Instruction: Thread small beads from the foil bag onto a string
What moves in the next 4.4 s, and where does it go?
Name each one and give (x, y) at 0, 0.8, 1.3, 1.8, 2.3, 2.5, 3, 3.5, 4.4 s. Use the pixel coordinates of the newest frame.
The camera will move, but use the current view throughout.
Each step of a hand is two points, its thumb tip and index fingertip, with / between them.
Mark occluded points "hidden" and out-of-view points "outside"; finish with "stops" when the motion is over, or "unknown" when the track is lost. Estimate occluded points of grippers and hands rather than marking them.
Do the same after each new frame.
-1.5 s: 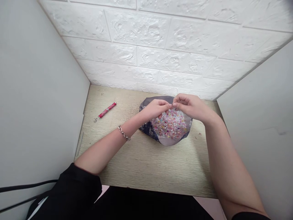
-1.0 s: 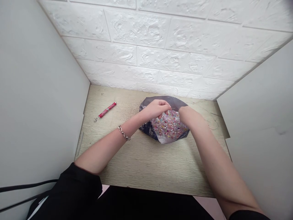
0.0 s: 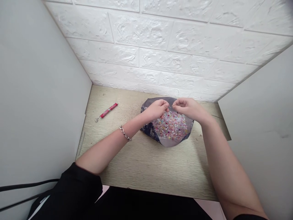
right hand: (174, 109)/(173, 110) (173, 104)/(175, 103) (173, 104)/(174, 104) (172, 103)/(172, 102) (171, 102)/(172, 100) (170, 102)/(171, 100) (171, 101)/(172, 99) (170, 102)/(171, 100) (169, 104)/(168, 104)

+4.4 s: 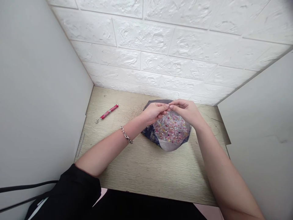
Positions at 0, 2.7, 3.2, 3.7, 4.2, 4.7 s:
thin clear beading string: (169, 107) (179, 108) (173, 109) (170, 109) (167, 114) (168, 114)
left hand: (171, 107)/(171, 110) (177, 110)/(176, 117) (172, 104)/(172, 111) (171, 109)/(168, 116) (167, 114)/(163, 121) (167, 115)/(163, 119)

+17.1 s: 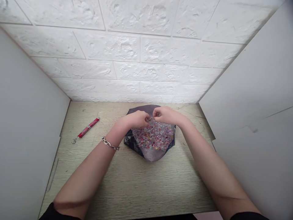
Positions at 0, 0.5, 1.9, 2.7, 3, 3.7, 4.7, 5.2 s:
thin clear beading string: (152, 117) (150, 116) (153, 112) (151, 114) (147, 118) (147, 118) (154, 118) (160, 118)
left hand: (148, 125)/(148, 124) (144, 123)/(143, 125) (151, 110)/(149, 116) (145, 110)/(146, 115) (139, 114)/(143, 118) (133, 115)/(135, 120) (143, 121)/(147, 125) (151, 129)/(154, 128)
right hand: (157, 119)/(154, 119) (159, 116)/(155, 115) (155, 114)/(156, 119) (159, 123)/(158, 126) (157, 128)/(158, 130) (161, 124)/(163, 127) (161, 120)/(166, 124) (168, 111)/(169, 117)

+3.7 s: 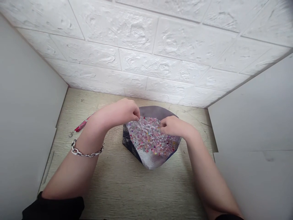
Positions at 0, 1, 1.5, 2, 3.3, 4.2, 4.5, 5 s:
thin clear beading string: (150, 122) (159, 123) (164, 124) (166, 121) (165, 113) (161, 117) (162, 119) (175, 122)
left hand: (136, 118)/(137, 123) (146, 124)/(149, 127) (153, 132)/(156, 131) (150, 128)/(150, 131) (161, 113)/(158, 117) (154, 112)/(151, 115) (147, 114)/(145, 119) (177, 122)/(177, 118)
right hand: (164, 129)/(165, 133) (166, 127)/(171, 132) (177, 121)/(176, 128) (187, 116)/(183, 122) (173, 118)/(172, 125) (171, 130)/(170, 135) (179, 129)/(181, 136) (169, 129)/(173, 134)

